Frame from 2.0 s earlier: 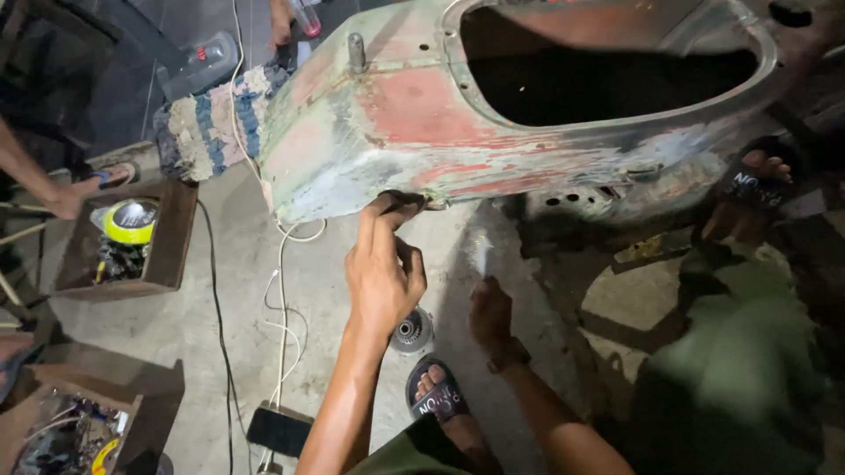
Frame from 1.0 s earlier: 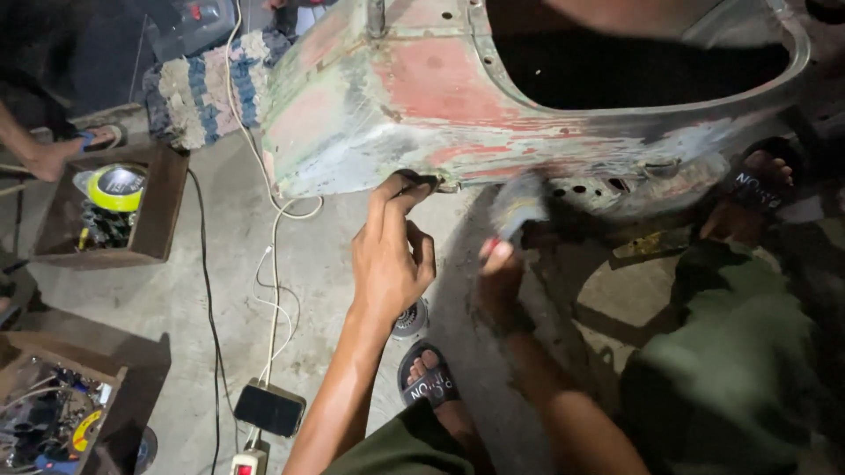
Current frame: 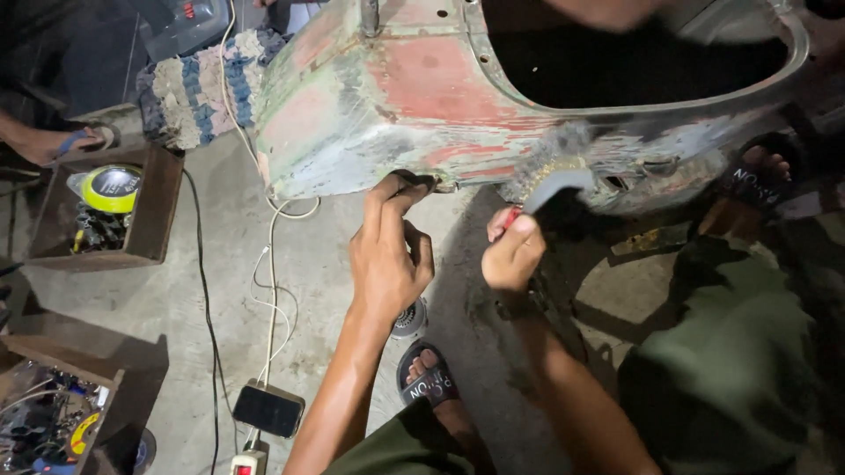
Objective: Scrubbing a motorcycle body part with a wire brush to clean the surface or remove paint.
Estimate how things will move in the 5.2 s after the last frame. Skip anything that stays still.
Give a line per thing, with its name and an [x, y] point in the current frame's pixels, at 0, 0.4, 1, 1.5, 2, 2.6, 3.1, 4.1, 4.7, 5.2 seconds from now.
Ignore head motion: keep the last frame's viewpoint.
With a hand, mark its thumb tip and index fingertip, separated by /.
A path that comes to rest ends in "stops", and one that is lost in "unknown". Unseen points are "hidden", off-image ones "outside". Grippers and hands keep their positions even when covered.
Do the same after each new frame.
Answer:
wire brush with red handle: [544, 189] [471, 242] [430, 243] [432, 243] [425, 253] [438, 252] [397, 265] [513, 251] [541, 216] [507, 233]
dark grinding disc: [409, 319] [409, 319] [404, 313] [395, 315] [398, 310] [388, 318] [113, 456] hidden hidden [53, 446]
left hand: [408, 226]/[428, 187] [395, 240]/[410, 208] [416, 323]/[385, 307] [413, 318]/[370, 311] [414, 313]/[378, 306] [420, 316]/[385, 311] [126, 407]/[126, 437] [339, 278]/[341, 279] [436, 236]/[438, 187] [449, 248]/[453, 193]
right hand: [529, 214]/[490, 236] [478, 269]/[473, 280] [451, 270]/[455, 295] [443, 270]/[444, 292] [431, 282]/[436, 297] [423, 297]/[430, 296] [392, 313]/[400, 312] [481, 297]/[472, 302] [531, 255]/[527, 266] [495, 272]/[499, 270]

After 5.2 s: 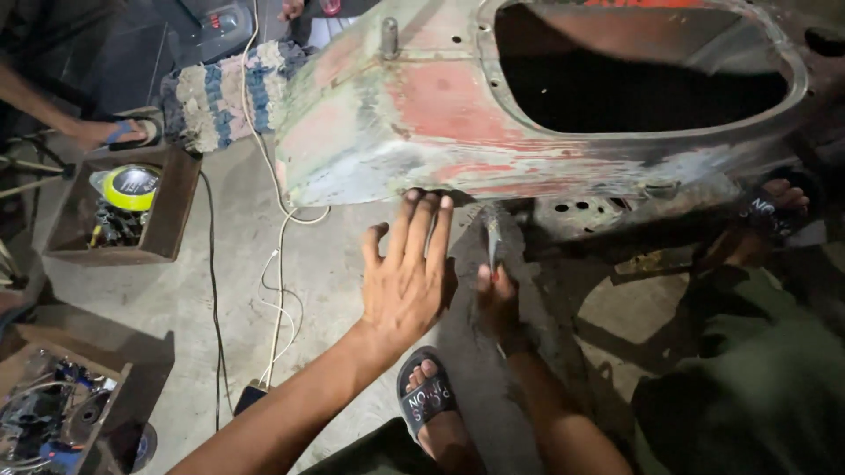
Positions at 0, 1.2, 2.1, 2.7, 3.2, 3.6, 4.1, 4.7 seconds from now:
wire brush with red handle: [492, 237] [498, 218] [475, 247] [493, 252] [484, 229] [498, 222] [507, 221] [507, 221]
left hand: [442, 246]/[449, 196] [431, 247]/[423, 237] [427, 255]/[414, 241] [413, 260]/[399, 251] [414, 261]/[403, 254] [411, 264]/[402, 256] [421, 269]/[401, 259] [413, 258]/[402, 250]
right hand: [480, 274]/[483, 273] [478, 254]/[464, 264] [477, 274]/[467, 280] [485, 281]/[472, 303] [485, 262]/[470, 272] [486, 241]/[475, 253] [501, 241]/[485, 245] [498, 241]/[490, 252]

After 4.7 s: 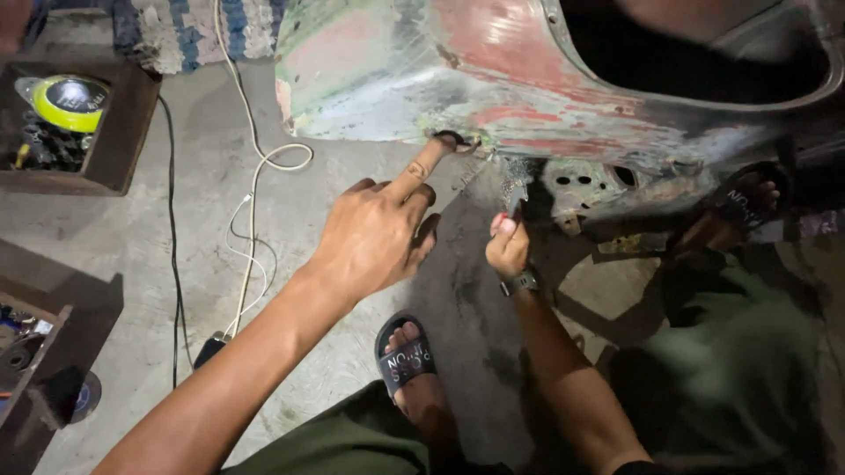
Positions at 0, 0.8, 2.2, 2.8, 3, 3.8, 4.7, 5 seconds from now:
wire brush with red handle: [514, 191] [556, 186] [524, 195] [528, 199] [545, 186] [522, 189] [519, 195] [533, 179]
right hand: [503, 212]/[491, 223] [525, 197]/[511, 205] [512, 224]/[497, 224] [507, 220]/[495, 220] [524, 193]/[496, 188] [509, 205]/[493, 200] [506, 214]/[499, 210] [515, 200]/[516, 188]

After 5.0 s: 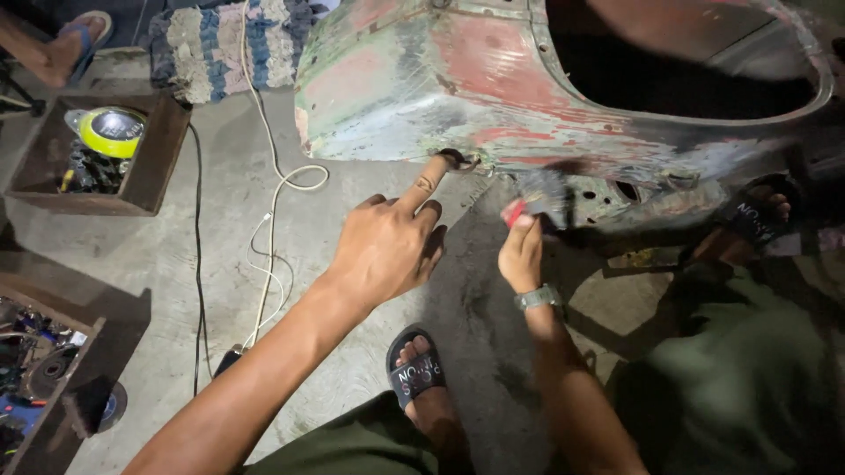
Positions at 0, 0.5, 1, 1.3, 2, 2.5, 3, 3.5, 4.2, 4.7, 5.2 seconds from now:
wire brush with red handle: [535, 198] [530, 195] [540, 200] [523, 202] [541, 199] [538, 199] [537, 191] [544, 191] [516, 206] [511, 209] [508, 205]
right hand: [518, 218]/[520, 207] [512, 214]/[503, 208] [523, 216]/[520, 208] [518, 228]/[500, 230] [532, 215]/[504, 222] [528, 211]/[508, 216] [526, 210]/[506, 221] [533, 211]/[509, 219] [513, 233]/[496, 241] [504, 235]/[492, 244] [500, 234]/[489, 242]

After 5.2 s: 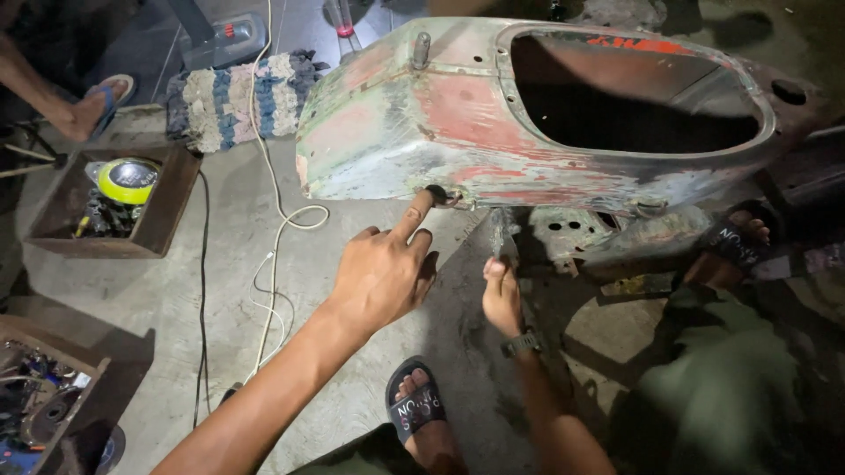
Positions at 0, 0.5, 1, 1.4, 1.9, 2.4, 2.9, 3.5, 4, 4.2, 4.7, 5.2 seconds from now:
wire brush with red handle: [499, 237] [498, 238] [504, 242] [520, 224] [503, 232] [508, 232] [504, 236] [494, 237] [493, 240] [514, 235] [507, 236] [505, 232]
right hand: [492, 265]/[482, 272] [494, 264]/[481, 273] [500, 261]/[482, 269] [513, 248]/[493, 256] [501, 251]/[488, 257] [506, 255]/[488, 263] [498, 258]/[484, 264] [492, 263]/[482, 271] [488, 266]/[480, 274] [503, 254]/[482, 258] [495, 253]/[479, 261] [496, 251]/[482, 257]

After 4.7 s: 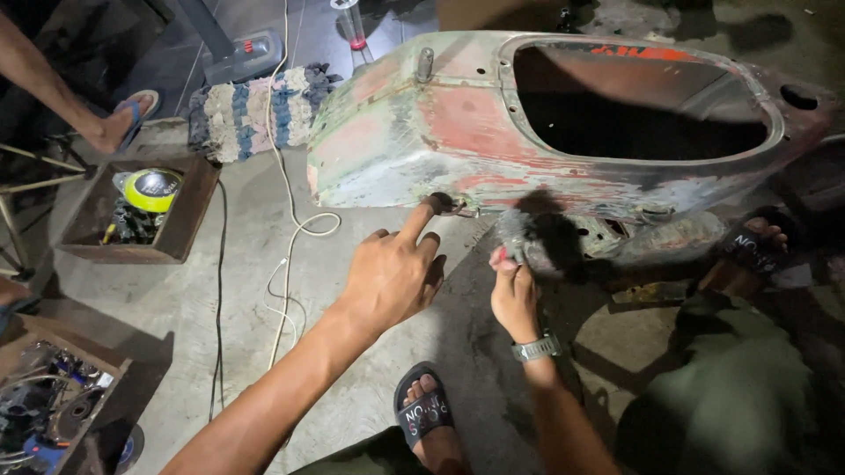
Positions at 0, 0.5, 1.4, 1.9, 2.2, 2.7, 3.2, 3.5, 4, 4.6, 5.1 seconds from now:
left hand: [438, 261]/[421, 253] [440, 261]/[423, 251] [439, 266]/[424, 248] [438, 268]/[423, 249] [435, 272]/[422, 249] [438, 264]/[422, 249] [435, 271]/[421, 248] [429, 278]/[421, 251] [436, 261]/[420, 247] stops

